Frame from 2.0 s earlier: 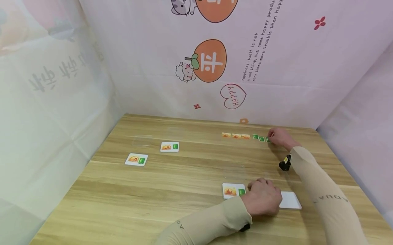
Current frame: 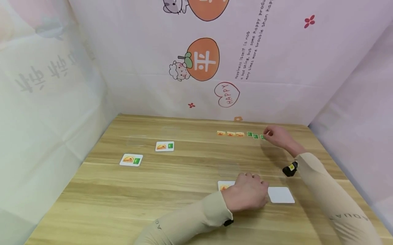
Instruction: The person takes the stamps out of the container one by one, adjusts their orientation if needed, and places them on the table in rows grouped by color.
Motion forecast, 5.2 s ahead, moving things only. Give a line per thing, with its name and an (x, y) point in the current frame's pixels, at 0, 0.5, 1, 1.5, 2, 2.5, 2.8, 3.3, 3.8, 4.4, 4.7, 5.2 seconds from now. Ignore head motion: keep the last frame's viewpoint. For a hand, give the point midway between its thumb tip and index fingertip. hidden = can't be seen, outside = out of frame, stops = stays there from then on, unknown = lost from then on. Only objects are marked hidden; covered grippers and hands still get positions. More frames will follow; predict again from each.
left hand: (269, 195) (257, 191) (250, 189) (239, 184) (233, 183) (228, 186) (226, 187) (224, 188) stops
right hand: (267, 135) (262, 139) (257, 144) (249, 152) (243, 162) (238, 172) (234, 178) (233, 183) stops

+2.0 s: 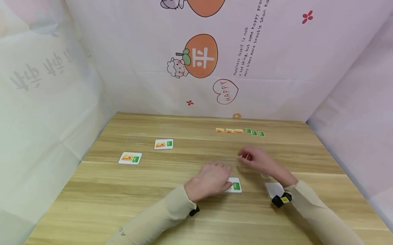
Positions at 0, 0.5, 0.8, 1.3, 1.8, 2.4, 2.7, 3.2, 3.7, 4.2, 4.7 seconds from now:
orange stamp: (231, 186) (231, 186) (231, 186) (231, 186) (225, 185) (225, 185) (224, 185) (225, 184) (225, 183) (226, 178) (228, 173)
left hand: (232, 180) (228, 183) (226, 183) (224, 185) stops
right hand: (242, 159) (237, 168) (234, 175) (232, 180) (232, 184) (232, 185) (232, 184) (233, 182) (234, 182) (236, 178) (237, 171)

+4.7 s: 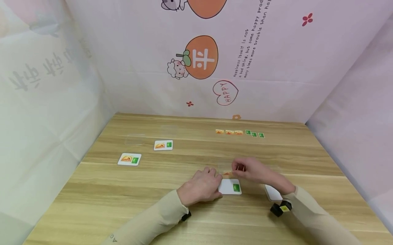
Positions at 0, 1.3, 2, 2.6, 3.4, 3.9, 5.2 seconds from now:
orange stamp: (228, 175) (224, 159) (221, 156) (219, 153) (218, 144) (215, 143) (212, 138)
right hand: (237, 173) (232, 158) (229, 154) (226, 150) (225, 143) (222, 141) (218, 136)

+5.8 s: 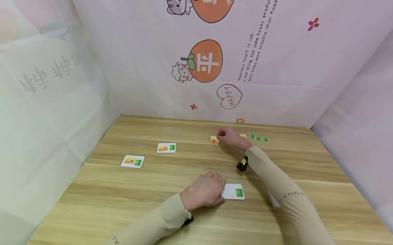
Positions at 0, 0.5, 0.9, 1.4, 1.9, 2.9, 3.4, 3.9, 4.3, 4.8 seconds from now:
right hand: (221, 138) (221, 135) (221, 134) (221, 134) (220, 134) (223, 134) (223, 136) (224, 139) (225, 141) (226, 145)

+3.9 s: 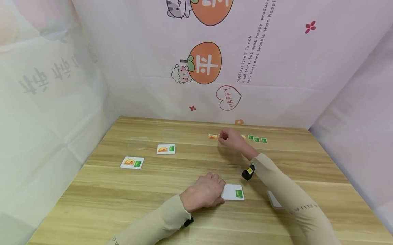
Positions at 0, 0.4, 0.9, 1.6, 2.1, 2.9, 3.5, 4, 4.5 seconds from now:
right hand: (224, 140) (225, 142) (225, 146) (229, 153) (233, 160) (237, 172) (240, 180) (241, 187) (242, 192)

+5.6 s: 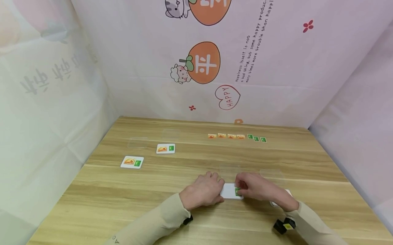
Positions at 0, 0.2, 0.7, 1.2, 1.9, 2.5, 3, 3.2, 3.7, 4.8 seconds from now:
green stamp: (238, 192) (238, 192) (239, 189) (242, 181) (248, 175) (252, 169) (254, 163) (254, 161) (259, 156) (264, 151)
right hand: (241, 190) (242, 189) (244, 185) (248, 179) (254, 173) (259, 166) (260, 161) (261, 159) (264, 154) (268, 148)

